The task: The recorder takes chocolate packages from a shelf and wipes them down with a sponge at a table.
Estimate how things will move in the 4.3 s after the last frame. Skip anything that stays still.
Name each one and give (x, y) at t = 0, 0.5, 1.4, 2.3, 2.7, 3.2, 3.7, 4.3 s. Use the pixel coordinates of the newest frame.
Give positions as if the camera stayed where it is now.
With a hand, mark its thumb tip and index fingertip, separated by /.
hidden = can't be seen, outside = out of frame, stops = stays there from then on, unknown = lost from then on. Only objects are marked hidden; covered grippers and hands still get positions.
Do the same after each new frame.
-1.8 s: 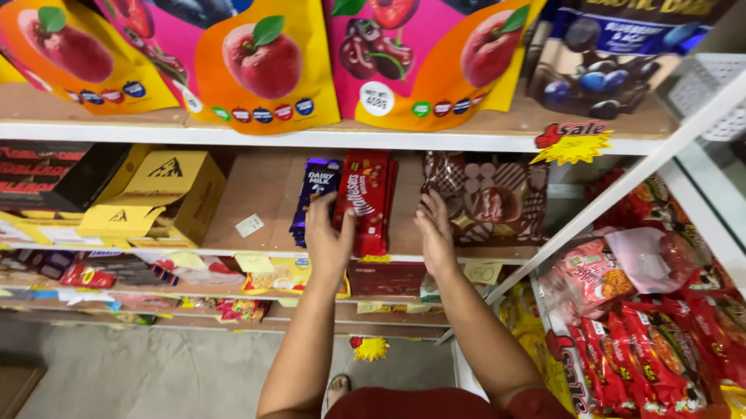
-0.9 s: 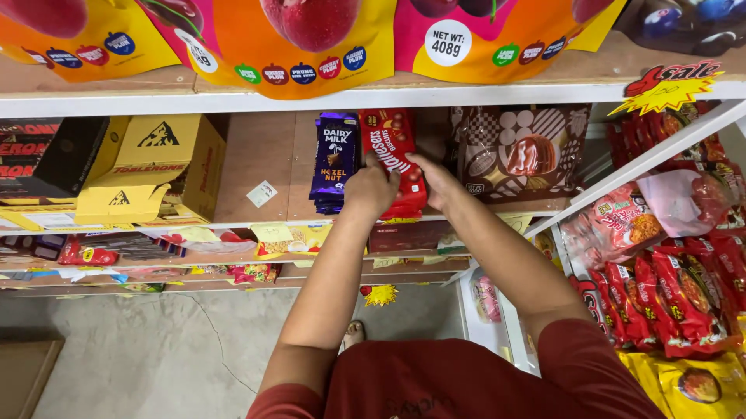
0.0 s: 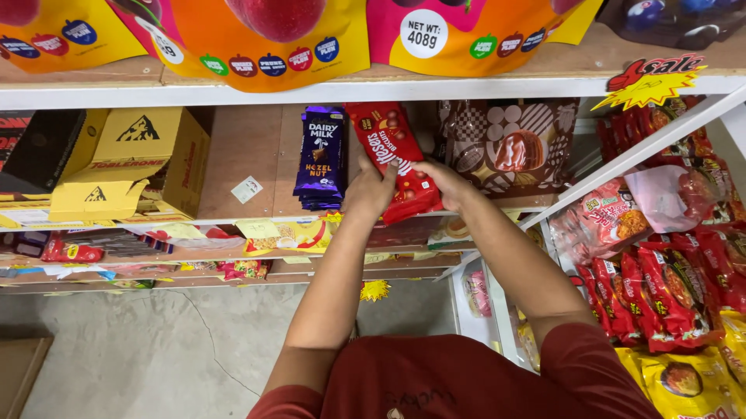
red Maltesers biscuit packs: (393, 159) (412, 170) (306, 405) outside outside outside hidden hidden
left hand: (394, 163)/(358, 152) (397, 176)/(378, 161) (314, 372)/(292, 311) outside outside outside outside outside
right hand: (412, 163)/(405, 172) (436, 184)/(422, 171) (381, 366)/(357, 303) outside outside outside outside outside

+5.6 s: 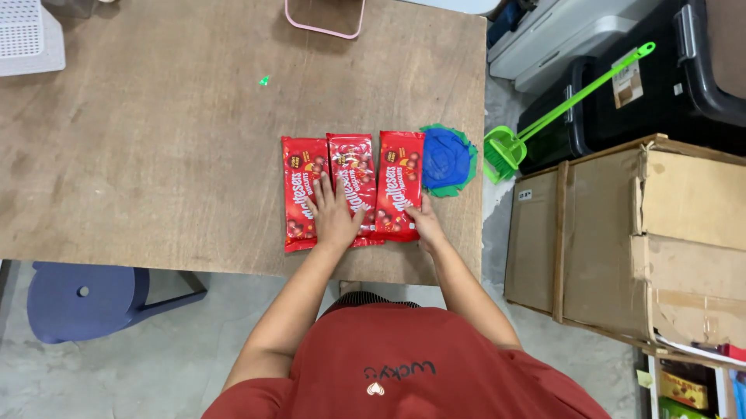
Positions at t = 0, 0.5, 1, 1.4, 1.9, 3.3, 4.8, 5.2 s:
red Maltesers biscuit packs: (352, 190) (338, 175) (329, 203) (329, 203) hidden hidden hidden hidden
blue and green cleaning cloth: (445, 159) (445, 159) (434, 176) (453, 263) outside outside outside outside
left hand: (363, 210)/(335, 178) (362, 206)/(350, 176) (398, 206)/(391, 174) (478, 297)/(477, 279) outside outside outside outside
right hand: (407, 206)/(412, 190) (394, 205)/(401, 180) (427, 209)/(432, 192) (483, 335)/(495, 327) outside outside outside outside

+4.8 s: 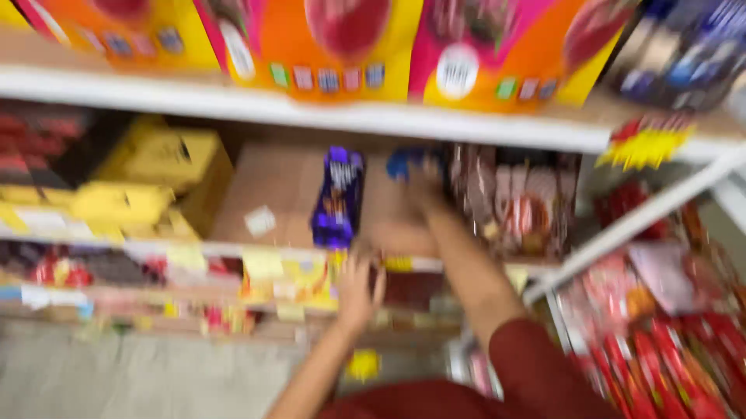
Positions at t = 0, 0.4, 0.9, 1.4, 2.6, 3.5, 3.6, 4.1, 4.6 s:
blue and green cleaning cloth: (414, 165) (408, 159) (392, 228) (413, 197) (387, 247) (402, 230) (410, 197) (393, 247) (385, 259)
left hand: (381, 270)/(375, 250) (384, 277)/(376, 260) (392, 278)/(384, 262) (382, 281)/(370, 264) (379, 288)/(360, 267) (380, 288)/(364, 266) (378, 290)/(364, 267) (375, 287)/(359, 265) (362, 288)/(348, 267)
right hand: (404, 168)/(411, 148) (390, 169)/(399, 150) (395, 240)/(378, 224) (404, 211)/(401, 187) (391, 255)/(376, 241) (400, 230)/(390, 213) (412, 212)/(412, 190) (396, 248)/(383, 244) (390, 261)/(374, 254)

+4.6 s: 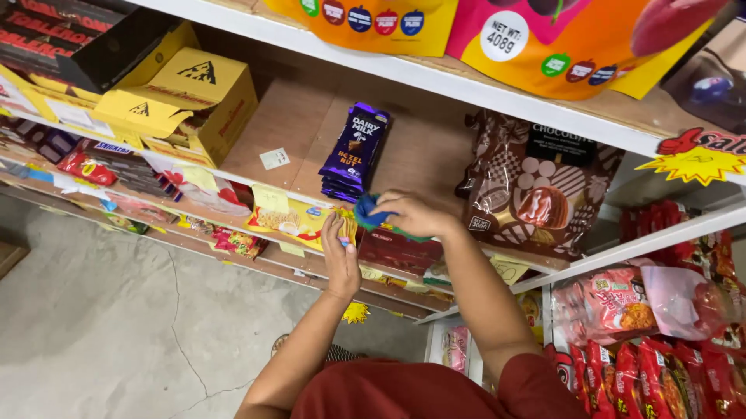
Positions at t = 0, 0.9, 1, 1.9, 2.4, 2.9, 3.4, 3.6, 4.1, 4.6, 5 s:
blue and green cleaning cloth: (382, 215) (250, 123) (259, 101) (229, 166) (240, 186) (417, 145) (412, 126) (403, 131) (392, 212) (400, 207) (396, 168)
left hand: (351, 242)/(340, 218) (224, 204)/(219, 181) (209, 188)/(208, 166) (187, 172)/(189, 150) (209, 186)/(199, 160) (361, 219)/(355, 197) (373, 206)/(363, 175) (371, 207)/(363, 176) (371, 211)/(366, 183) (344, 221)/(343, 201) (329, 138)/(332, 136)
right hand: (388, 218)/(372, 209) (263, 143)/(254, 123) (265, 126)/(261, 101) (231, 185)/(216, 169) (244, 208)/(229, 190) (417, 145)/(423, 130) (389, 126)/(405, 108) (388, 134)/(390, 114) (391, 201)/(380, 192) (402, 214)/(386, 202) (410, 154)/(401, 152)

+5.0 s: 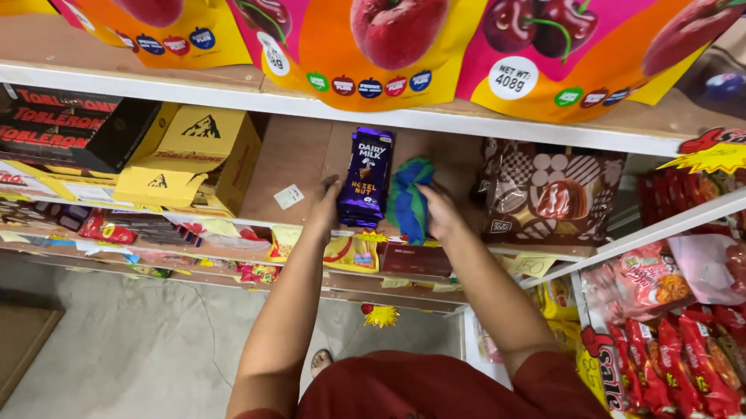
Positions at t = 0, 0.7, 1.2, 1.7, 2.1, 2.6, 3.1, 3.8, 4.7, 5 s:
stack of purple Dairy Milk bars: (366, 177) (381, 182) (348, 179) (265, 247) (137, 396) outside outside outside outside outside
blue and green cleaning cloth: (408, 198) (405, 204) (392, 195) (312, 237) (186, 366) outside outside outside outside outside
left hand: (338, 182)/(339, 177) (376, 162)/(379, 171) (343, 173)/(358, 181) (255, 251)/(273, 242) (125, 403)/(141, 379) outside outside outside outside outside
right hand: (420, 182)/(409, 180) (402, 185)/(388, 189) (392, 185)/(383, 186) (301, 233)/(287, 229) (158, 370)/(148, 356) outside outside outside outside outside

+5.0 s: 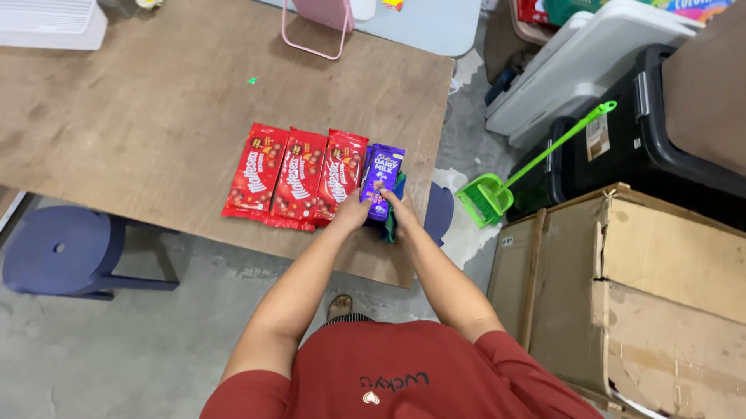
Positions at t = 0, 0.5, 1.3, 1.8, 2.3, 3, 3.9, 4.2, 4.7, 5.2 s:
stack of purple Dairy Milk bars: (381, 182) (378, 183) (417, 210) hidden hidden hidden hidden hidden hidden hidden
blue and green cleaning cloth: (395, 207) (404, 212) (493, 413) outside outside outside outside hidden outside outside
left hand: (370, 198)/(366, 190) (371, 207)/(350, 177) (511, 399)/(531, 378) outside outside outside outside outside outside outside
right hand: (382, 192)/(384, 181) (406, 191)/(402, 202) outside/(518, 412) outside outside outside outside unknown

